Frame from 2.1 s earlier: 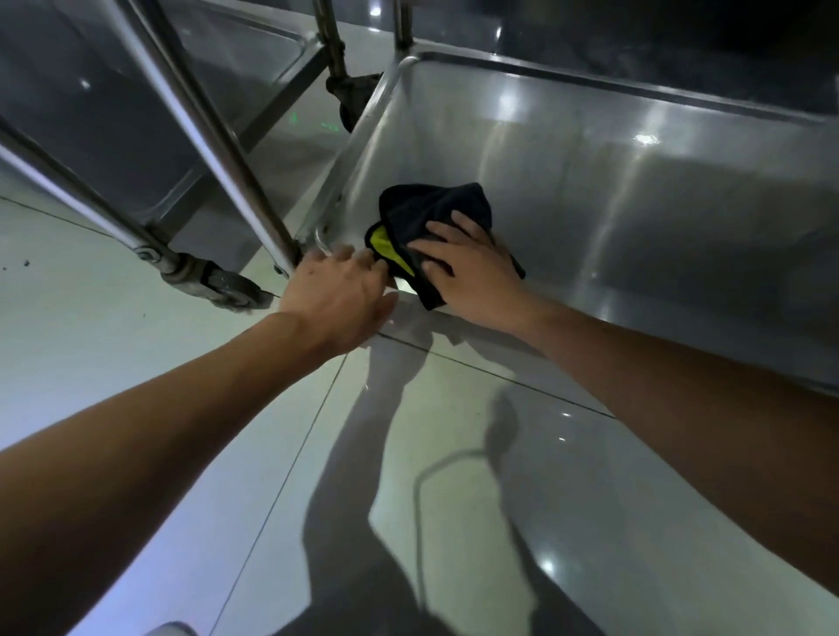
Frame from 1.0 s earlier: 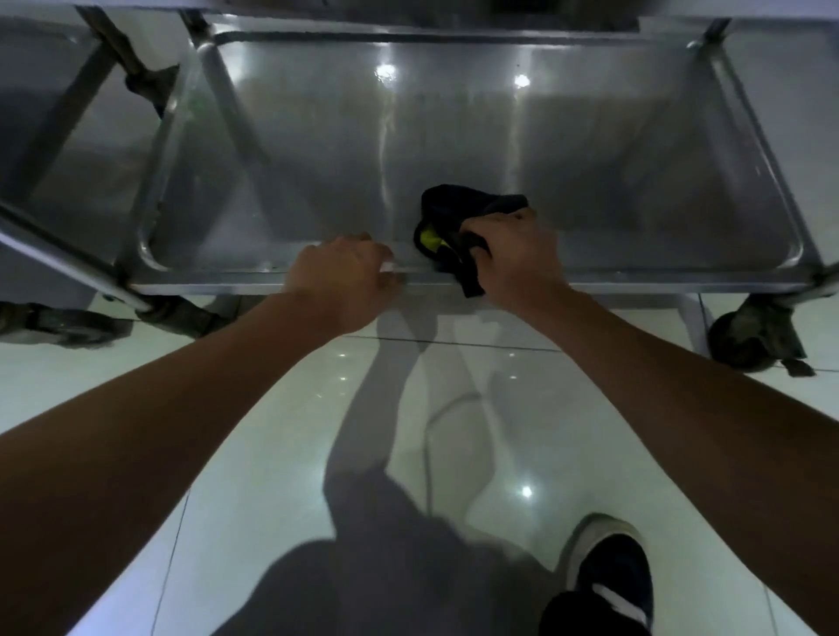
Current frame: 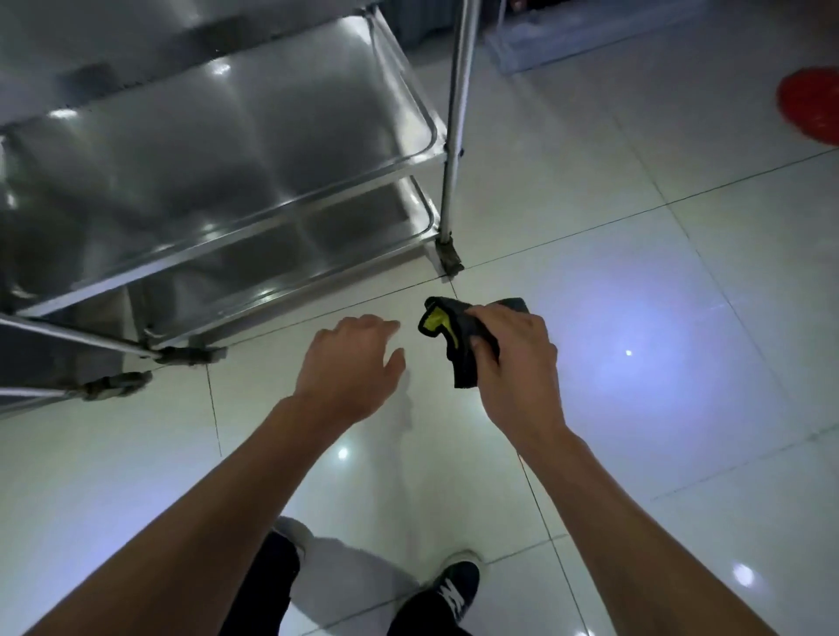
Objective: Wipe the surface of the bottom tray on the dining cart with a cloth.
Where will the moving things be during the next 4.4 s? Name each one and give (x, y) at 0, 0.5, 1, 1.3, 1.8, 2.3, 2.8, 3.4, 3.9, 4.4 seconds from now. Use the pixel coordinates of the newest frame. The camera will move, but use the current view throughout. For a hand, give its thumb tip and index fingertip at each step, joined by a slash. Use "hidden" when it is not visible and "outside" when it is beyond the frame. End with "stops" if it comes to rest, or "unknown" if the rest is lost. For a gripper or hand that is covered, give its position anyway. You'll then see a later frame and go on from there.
dark grey and yellow cloth: (465, 330) outside outside outside outside outside outside outside outside outside
left hand: (402, 345)/(398, 315) (714, 159)/(670, 125) outside outside outside outside outside outside outside outside
right hand: (486, 339)/(464, 326) outside outside outside outside outside outside outside outside outside

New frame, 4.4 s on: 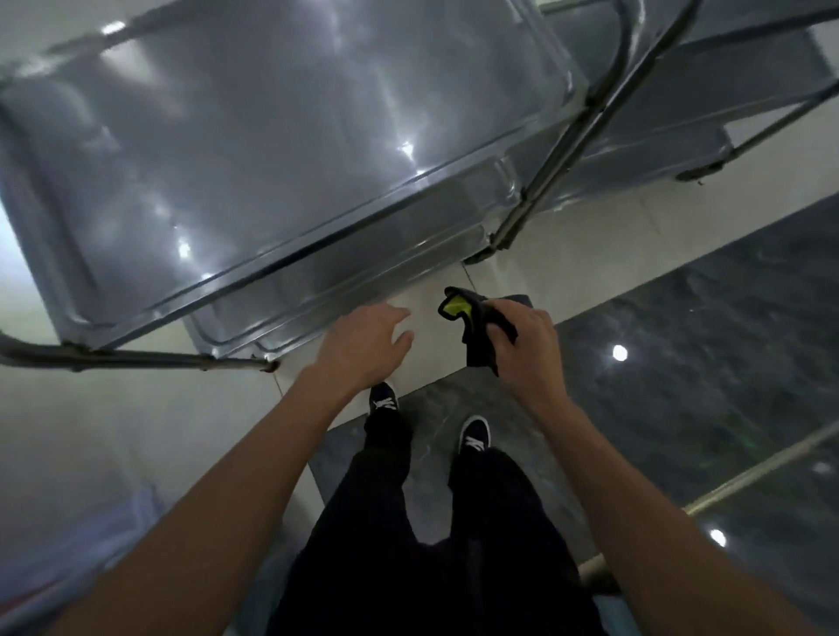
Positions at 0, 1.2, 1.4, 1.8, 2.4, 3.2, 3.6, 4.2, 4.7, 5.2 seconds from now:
dark grey and yellow cloth: (478, 323) (329, 367) (324, 357) (322, 331) (314, 314) (263, 331) (323, 293) (316, 290) (267, 310) (345, 274)
left hand: (411, 328)/(406, 305) (308, 392)/(299, 376) (303, 381)/(294, 366) (299, 358)/(291, 344) (290, 363)/(284, 358) (286, 363)/(281, 357) (300, 343)/(295, 340) (311, 334)/(306, 325) stops
right hand: (493, 327)/(484, 307) (334, 363)/(324, 356) (328, 352)/(318, 348) (325, 327)/(316, 323) (315, 326)/(306, 312) (268, 342)/(254, 336) (326, 304)/(318, 293) (315, 299)/(306, 290) (269, 317)/(257, 313) (345, 282)/(338, 273)

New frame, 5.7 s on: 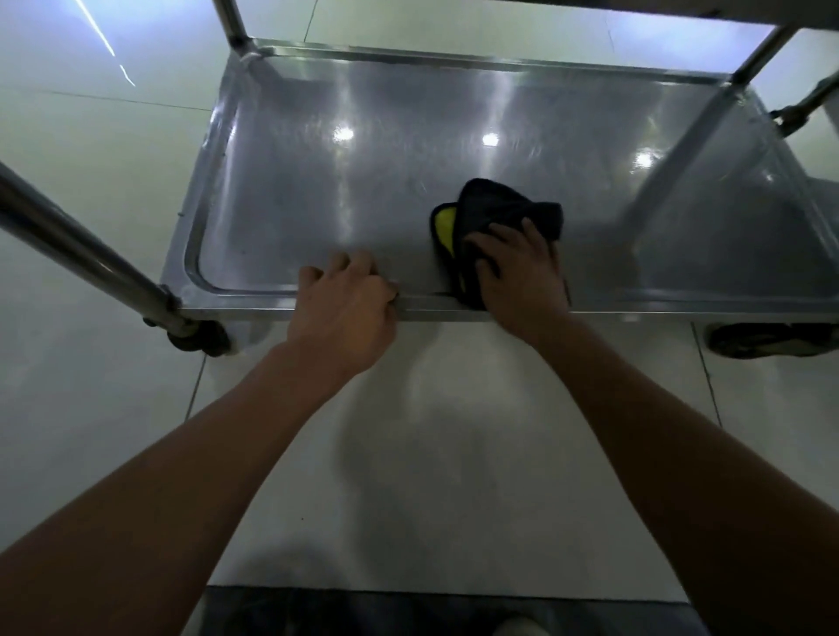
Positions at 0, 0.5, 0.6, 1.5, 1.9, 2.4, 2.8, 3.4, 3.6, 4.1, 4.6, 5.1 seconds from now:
dark grey and yellow cloth: (493, 236) (531, 248) (533, 248) (559, 263) (624, 356) (687, 215) (596, 266) (667, 246) (748, 245) (761, 240) (585, 217) (802, 222)
left hand: (388, 297)/(394, 289) (385, 294)/(393, 287) (383, 295)/(392, 287) (393, 316)/(390, 296) (495, 386)/(480, 360) (557, 331)/(534, 306) (543, 307)/(538, 296) (583, 292)/(569, 273) (587, 293)/(581, 259) (594, 286)/(577, 265) (588, 286)/(563, 273) (588, 255)/(566, 258)
right hand: (481, 262)/(470, 240) (526, 276)/(519, 251) (528, 274)/(518, 250) (575, 293)/(564, 258) (669, 352)/(638, 330) (733, 222)/(704, 196) (589, 282)/(578, 247) (659, 268)/(646, 237) (735, 263)/(725, 232) (738, 253)/(730, 225) (575, 226)/(554, 204) (785, 232)/(775, 210)

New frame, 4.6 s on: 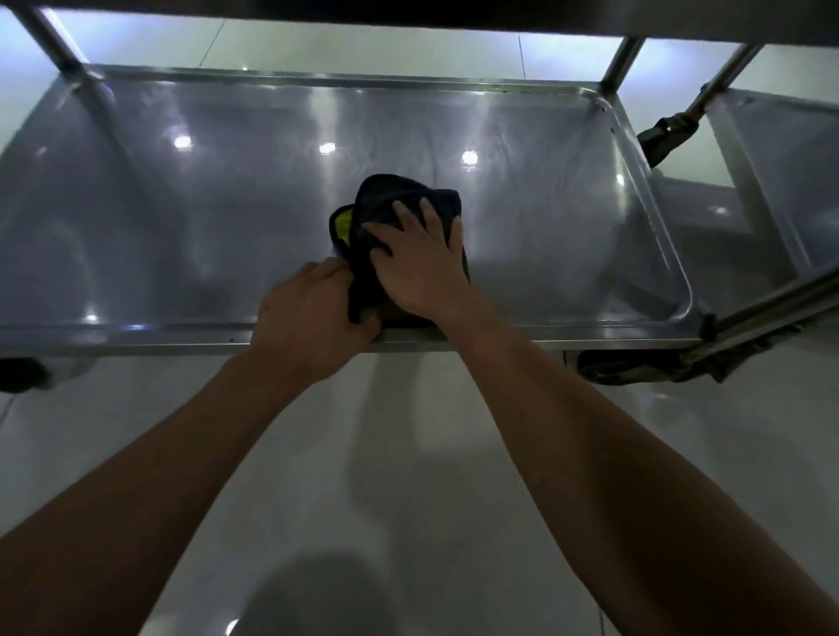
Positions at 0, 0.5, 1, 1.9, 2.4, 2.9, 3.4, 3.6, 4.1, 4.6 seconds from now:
dark grey and yellow cloth: (395, 236) (641, 235) (401, 201) (610, 203) (386, 195) (621, 229) (426, 269) (460, 287) (497, 380) hidden
left hand: (374, 312)/(354, 298) (386, 277)/(374, 280) (378, 291)/(376, 274) (350, 284)/(353, 265) (337, 280)/(339, 271) (356, 295)/(355, 262) (347, 309)/(361, 279) (340, 315)/(354, 285) (351, 388)/(365, 356) unknown
right hand: (376, 246)/(365, 223) (622, 247)/(619, 222) (378, 217)/(368, 198) (585, 207)/(580, 193) (362, 211)/(357, 193) (602, 231)/(599, 215) (394, 296)/(395, 270) (446, 310)/(448, 287) (519, 402)/(513, 367) unknown

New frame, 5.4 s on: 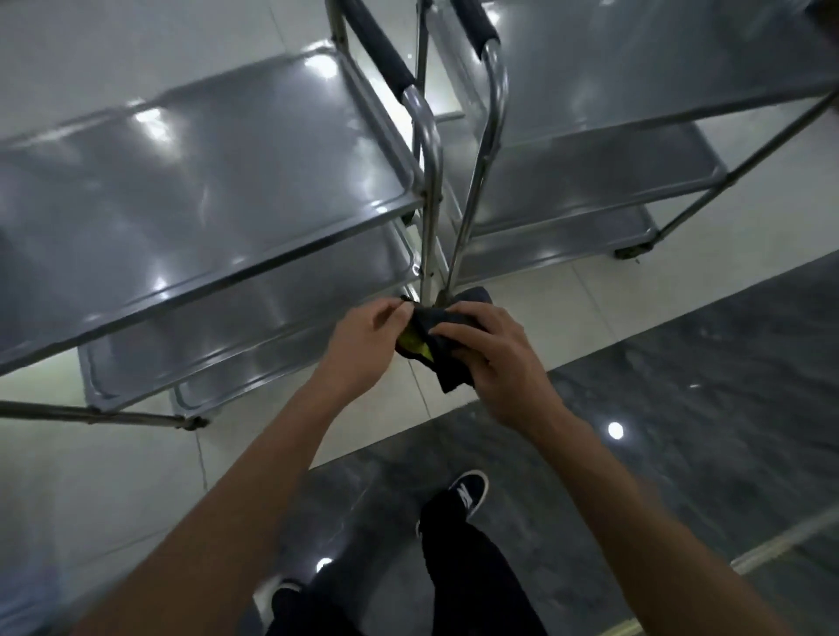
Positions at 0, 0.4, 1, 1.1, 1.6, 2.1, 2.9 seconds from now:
dark grey and yellow cloth: (439, 337) (443, 194) (393, 51) (394, 34) (387, 5) (384, 43) (389, 49)
left hand: (406, 305)/(415, 317) (420, 158)/(421, 175) (384, 43)/(388, 25) (382, 22)/(385, 4) outside (354, 41)/(347, 37) (375, 35)/(363, 31)
right hand: (455, 348)/(439, 333) (464, 215)/(439, 195) (428, 86)/(398, 69) (431, 67)/(402, 50) (415, 2)/outside (410, 8)/(399, 13) (410, 20)/(401, 20)

